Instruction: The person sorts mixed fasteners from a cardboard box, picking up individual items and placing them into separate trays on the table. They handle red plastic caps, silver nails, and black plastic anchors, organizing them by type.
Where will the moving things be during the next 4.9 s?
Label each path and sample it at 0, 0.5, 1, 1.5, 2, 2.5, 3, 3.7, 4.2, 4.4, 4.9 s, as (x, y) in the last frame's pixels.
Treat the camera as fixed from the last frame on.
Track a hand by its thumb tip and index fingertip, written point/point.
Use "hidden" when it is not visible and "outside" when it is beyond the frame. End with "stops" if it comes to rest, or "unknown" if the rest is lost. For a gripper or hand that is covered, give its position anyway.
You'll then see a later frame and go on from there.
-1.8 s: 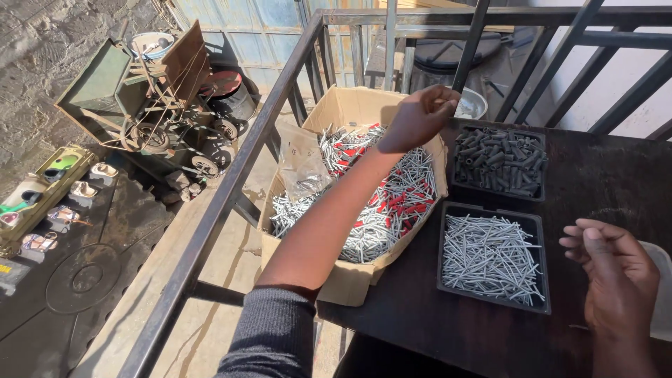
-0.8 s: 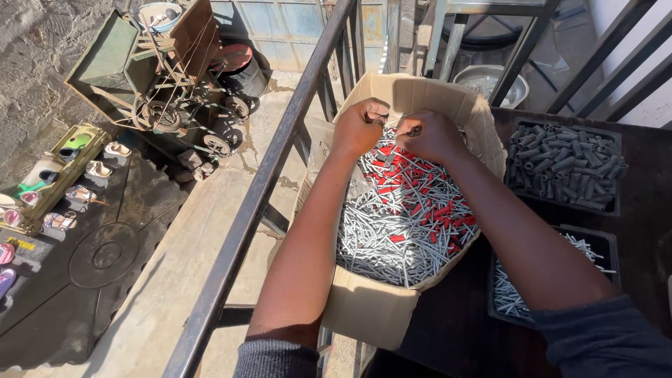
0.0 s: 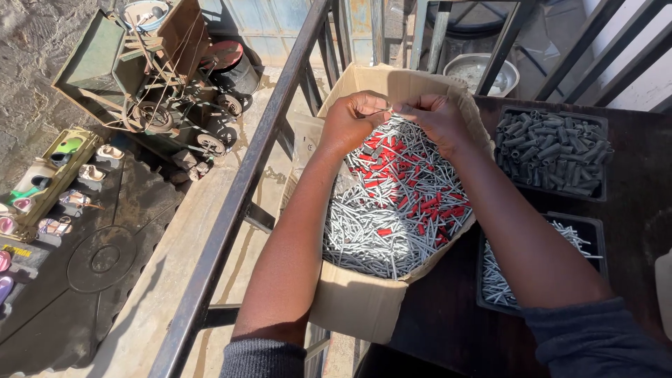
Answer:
left hand: (390, 116)/(391, 104) (390, 114)/(389, 113) (360, 87)/(356, 92) (349, 82)/(349, 84) (343, 93)/(345, 84) (333, 84)/(343, 80) stops
right hand: (394, 110)/(396, 113) (407, 98)/(404, 109) (416, 119)/(413, 114) (385, 117)/(379, 112) (397, 113)/(397, 114) (392, 117)/(386, 120) (385, 115)/(389, 117) (391, 116)/(386, 114) (378, 106)/(382, 105) (395, 111)/(394, 114) (389, 114)/(395, 110)

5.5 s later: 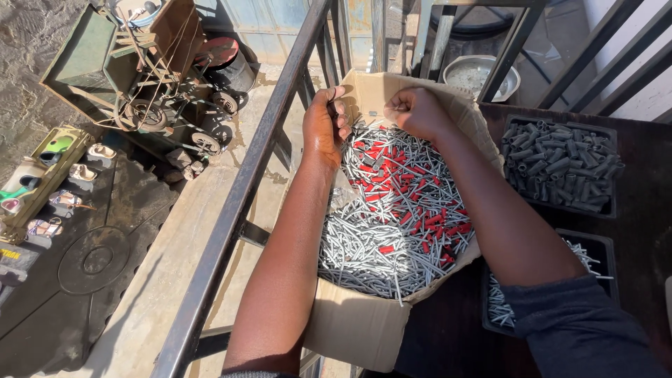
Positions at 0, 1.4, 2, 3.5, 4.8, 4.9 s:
left hand: (336, 92)/(344, 90) (338, 93)/(347, 90) (338, 93)/(351, 90) (387, 117)/(387, 140) (374, 104)/(378, 122) (371, 104)/(375, 121)
right hand: (394, 115)/(387, 111) (389, 124)/(394, 117) (362, 181)/(359, 173) (393, 148)/(386, 139) (390, 197)/(392, 191) (390, 196)/(394, 192)

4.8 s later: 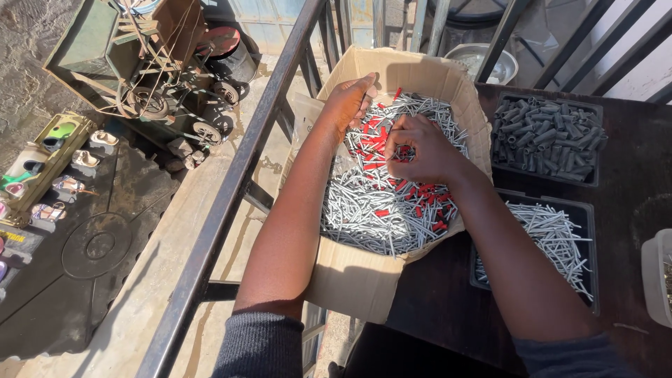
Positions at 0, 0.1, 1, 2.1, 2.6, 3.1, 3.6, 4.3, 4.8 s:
left hand: (373, 73)/(377, 92) (370, 73)/(374, 90) (392, 142)/(391, 135) (396, 139)/(396, 134) (398, 110)/(393, 106) (388, 97)/(388, 101) (394, 89)/(393, 98) (389, 156)/(394, 144) (384, 145)/(389, 139)
right hand: (386, 161)/(389, 156) (386, 160)/(391, 157) (436, 114)/(431, 113) (426, 123)/(425, 118) (428, 121)/(428, 116) (430, 120)/(427, 114) (419, 119)/(418, 116) (437, 119)/(436, 114) (436, 120)/(435, 115)

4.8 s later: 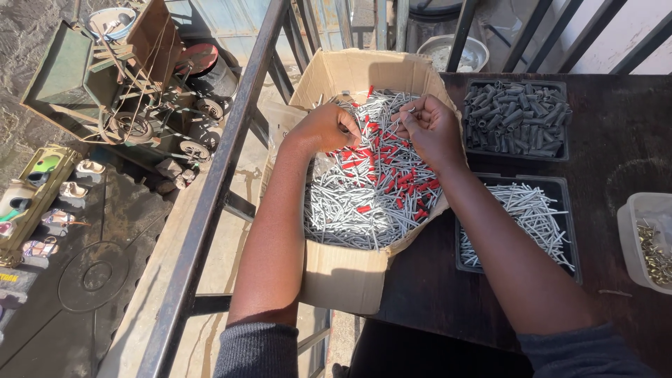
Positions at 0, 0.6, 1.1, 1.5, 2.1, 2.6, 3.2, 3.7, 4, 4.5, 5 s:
left hand: (358, 143)/(363, 137) (363, 155)/(360, 144) (366, 136)/(362, 131) (362, 101)/(361, 111) (362, 112)/(363, 111) (365, 141)/(358, 132) (359, 98)/(357, 101) (350, 95)/(346, 92) (362, 91)/(360, 97) (360, 127)/(367, 123) (371, 121)/(368, 128)
right hand: (403, 113)/(402, 109) (403, 113)/(402, 109) (403, 113)/(402, 110) (404, 113)/(403, 110) (405, 112)/(404, 107) (405, 112)/(404, 107) (396, 113)/(393, 107) (389, 115)/(385, 109) (393, 117)/(389, 110) stops

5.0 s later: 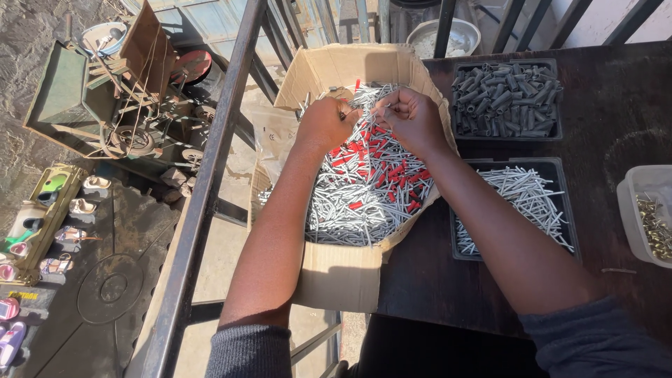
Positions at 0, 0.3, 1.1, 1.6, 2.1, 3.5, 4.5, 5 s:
left hand: (356, 115)/(355, 122) (356, 125)/(359, 118) (354, 128)/(358, 121) (361, 127)/(359, 124) (360, 129)/(355, 124) (352, 119)/(359, 121) (332, 86)/(337, 83) (334, 71)/(336, 102)

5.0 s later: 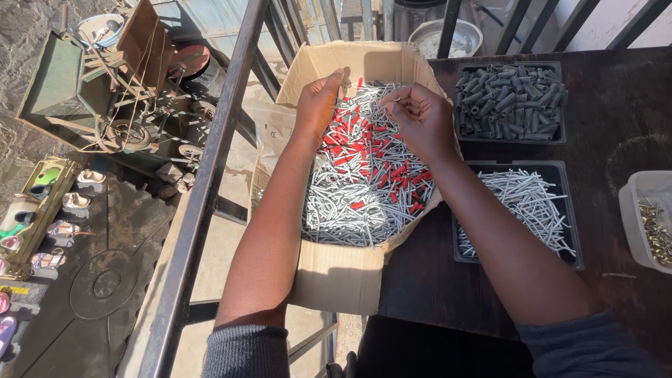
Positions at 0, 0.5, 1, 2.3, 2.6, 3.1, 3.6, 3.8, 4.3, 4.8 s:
small bunch of silver nails: (394, 105) (396, 107) (402, 102) (418, 89) (427, 89) (409, 110) stops
left hand: (340, 68)/(341, 99) (357, 93)/(351, 109) (379, 87)/(374, 96) (366, 122)/(372, 118) (369, 112)/(376, 112) (379, 109)/(382, 103) (384, 111)/(385, 106) (373, 82)/(379, 100) (385, 95)/(385, 110) (358, 88)/(368, 93)
right hand: (390, 104)/(383, 101) (394, 110)/(387, 105) (402, 109)/(395, 105) (420, 85)/(416, 81) (431, 84)/(424, 81) (393, 108)/(390, 105) (395, 109)/(390, 104) (396, 104)/(391, 98) (392, 106)/(387, 102) (405, 102)/(398, 96)

